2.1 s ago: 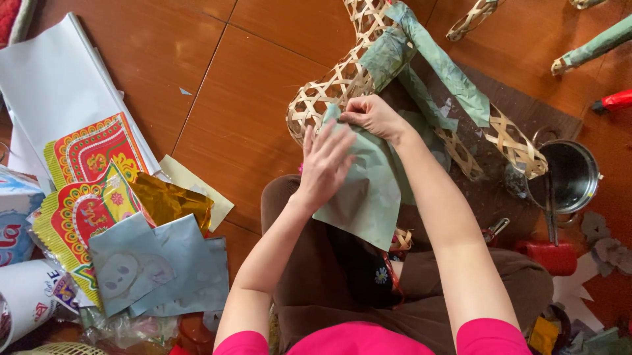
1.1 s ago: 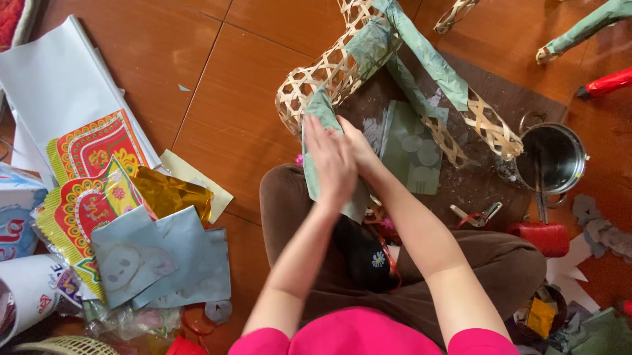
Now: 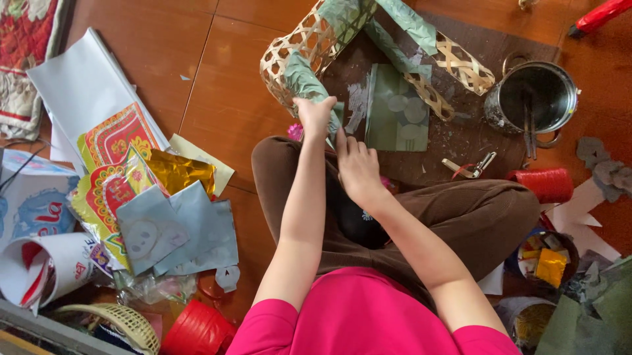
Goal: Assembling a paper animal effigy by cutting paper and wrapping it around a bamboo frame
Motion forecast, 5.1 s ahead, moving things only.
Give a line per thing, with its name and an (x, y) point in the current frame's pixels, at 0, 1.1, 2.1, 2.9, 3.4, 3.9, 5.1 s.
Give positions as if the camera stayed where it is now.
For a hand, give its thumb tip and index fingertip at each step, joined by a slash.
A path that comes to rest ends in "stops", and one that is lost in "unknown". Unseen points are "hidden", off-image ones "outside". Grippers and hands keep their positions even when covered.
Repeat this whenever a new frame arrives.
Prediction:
woven bamboo animal frame: (314, 41) (271, 35) (259, 52) (283, 55) (205, 19) (204, 6) (204, 6)
pale green paper sheet: (311, 91) (286, 94) (286, 110) (312, 112) (245, 54) (229, 12) (229, 12)
thin dark glue applicator: (529, 125) (529, 125) (480, 111) (340, 92) hidden hidden (524, 126)
left hand: (336, 101)/(298, 96) (308, 92)/(292, 95) (291, 104)/(298, 104) (317, 107)/(322, 106) (239, 48)/(242, 38) (203, 175)/(206, 180) (192, 248)/(177, 250)
right hand: (341, 164)/(340, 128) (428, 109)/(429, 110) (475, 124)/(467, 124) (375, 119)/(366, 106) (479, 141)/(484, 121) (483, 127)/(486, 123) (435, 138)/(433, 139)

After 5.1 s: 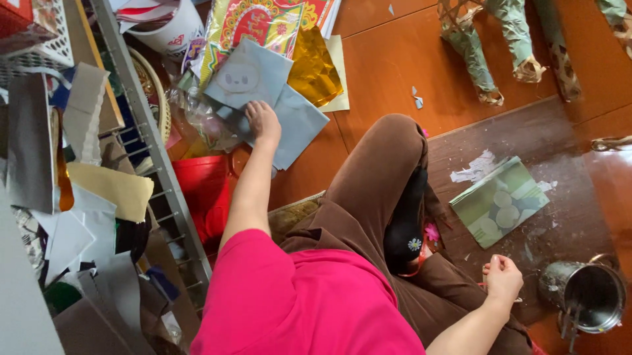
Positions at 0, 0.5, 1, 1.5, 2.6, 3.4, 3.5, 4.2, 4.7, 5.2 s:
long blue cartoon-print paper: (247, 77) (250, 81) (251, 74) (251, 70) (396, 161) (441, 226) (455, 211) (484, 202) (476, 200) (483, 196)
thin dark glue applicator: (571, 323) (571, 323) (571, 323) (571, 323) (571, 323) (571, 323) (571, 323) (571, 323) (574, 325) (573, 295)
left hand: (268, 110)/(258, 99) (252, 81)/(250, 85) (250, 77)/(240, 72) (265, 91)/(263, 91) (451, 212)/(496, 199) (415, 179)/(417, 187) (427, 164)/(432, 164) (427, 152)/(447, 119) (441, 136)/(443, 132) (445, 140)/(446, 133)
right hand: (496, 257)/(492, 256) (494, 255)/(491, 255) (480, 256)/(477, 255) (469, 256)/(468, 254) (487, 217)/(487, 218) (529, 268)/(523, 274) (535, 264)/(536, 268) (521, 256)/(534, 254) (536, 322)/(546, 328) (540, 301)/(540, 292)

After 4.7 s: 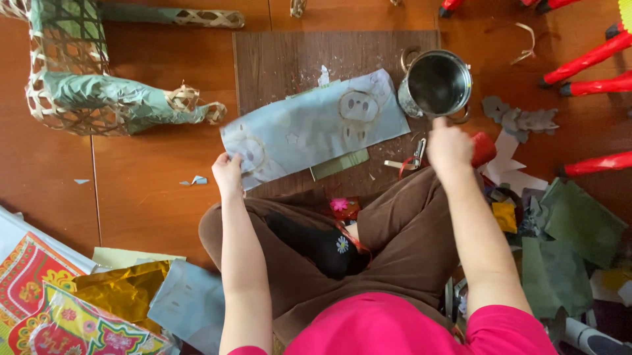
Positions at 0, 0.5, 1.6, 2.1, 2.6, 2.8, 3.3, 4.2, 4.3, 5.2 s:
long blue cartoon-print paper: (314, 128) (310, 123) (309, 128) (314, 124) (328, 124) (326, 124) (312, 117) (304, 118) (303, 118) (301, 148)
thin dark glue applicator: (439, 108) (410, 110) (382, 124) (296, 142) (250, 145) (252, 167) (303, 137) (373, 167) (382, 143) hidden
left hand: (238, 156)/(235, 151) (242, 155)/(236, 150) (242, 163)/(235, 158) (245, 157)/(238, 155) (248, 155)/(246, 158) (247, 152)/(246, 155) (238, 152)/(239, 148) (227, 151)/(224, 151) (227, 153)/(225, 152) (217, 154)/(202, 145)
right hand: (431, 133)/(438, 123) (412, 133)/(405, 128) (379, 142)/(373, 141) (331, 171)/(316, 153) (284, 164)/(267, 150) (283, 192)/(274, 176) (318, 167)/(314, 150) (374, 169)/(367, 165) (380, 164)/(375, 163) (375, 109)/(375, 92)

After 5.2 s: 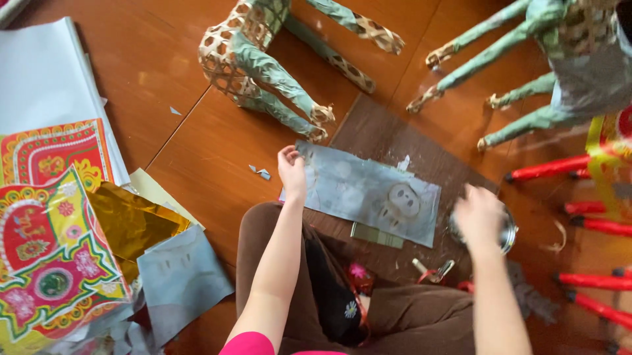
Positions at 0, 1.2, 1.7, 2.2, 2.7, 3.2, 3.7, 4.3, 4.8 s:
woven bamboo animal frame: (242, 39) (437, 158) (443, 171) (420, 175) (425, 168) (413, 164) (421, 163) stops
pale green paper sheet: (272, 74) (352, 229) (352, 219) (353, 211) (353, 204) hidden hidden hidden hidden
long blue cartoon-print paper: (365, 194) (356, 168) (356, 168) (356, 168) (356, 168) (356, 168) (348, 190) (379, 187) (438, 214)
left hand: (301, 161)/(293, 147) (339, 194)/(343, 195) (362, 198)/(360, 197) (349, 205)/(344, 200) (345, 213)/(335, 203) (336, 215)/(332, 194) (279, 169)/(262, 169) (307, 161)/(313, 151) (295, 193)/(294, 164)
right hand: (459, 200)/(467, 186) (393, 232)/(410, 208) (402, 221)/(405, 214) (386, 218)/(386, 210) (379, 231)/(378, 223) (387, 237)/(386, 230) (424, 211)/(423, 211) (447, 210)/(449, 199) (512, 278)/(519, 241)

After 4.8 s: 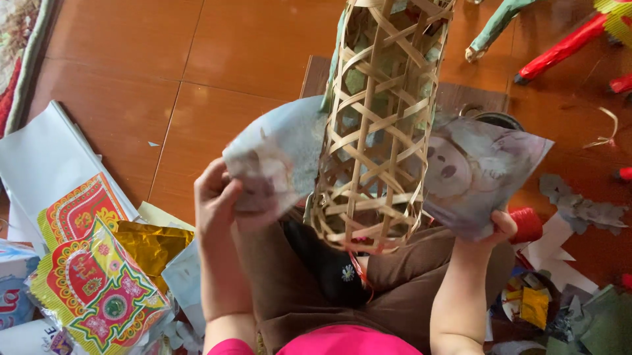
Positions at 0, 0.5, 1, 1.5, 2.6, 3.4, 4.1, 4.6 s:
woven bamboo animal frame: (380, 118) (380, 118) (380, 118) (381, 151) (360, 176) (363, 184) (365, 185) (365, 176)
long blue cartoon-print paper: (380, 163) (382, 144) (353, 197) (393, 242) (358, 234) (374, 240) (375, 232) (368, 214)
left hand: (244, 182)/(238, 157) (286, 119)/(307, 107) (308, 66)/(318, 41) (334, 216)/(336, 180) (353, 252)/(366, 228) (358, 251)/(375, 226) (362, 247)/(377, 231) (361, 238)/(378, 219)
right hand: (499, 208)/(498, 167) (485, 167)/(487, 129) (477, 95)/(488, 59) (427, 157)/(441, 124) (380, 291)/(370, 227) (427, 281)/(423, 276) (393, 301)/(395, 304) (400, 269)/(395, 255)

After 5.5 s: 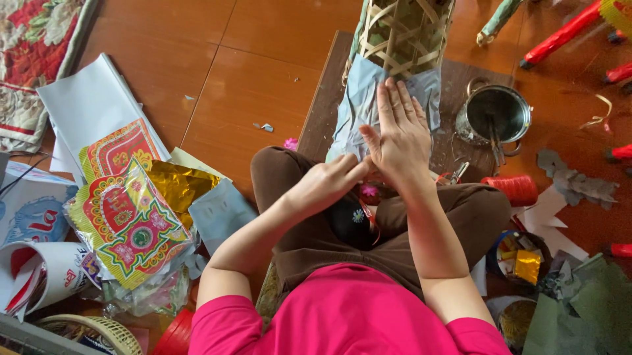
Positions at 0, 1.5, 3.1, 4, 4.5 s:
woven bamboo animal frame: (397, 74) (395, 70) (386, 41) outside outside
pale green paper sheet: hidden hidden hidden (338, 99) (302, 44)
long blue cartoon-print paper: (380, 108) (386, 60) stops
left hand: (362, 173)/(371, 159) (350, 128)/(349, 104) (303, 80)/(311, 63) (336, 139)/(327, 118) (301, 83)/(290, 68)
right hand: (358, 127)/(380, 85) (390, 145)/(408, 128) (325, 155)/(334, 151) (367, 118)/(379, 109) (379, 124)/(401, 117)

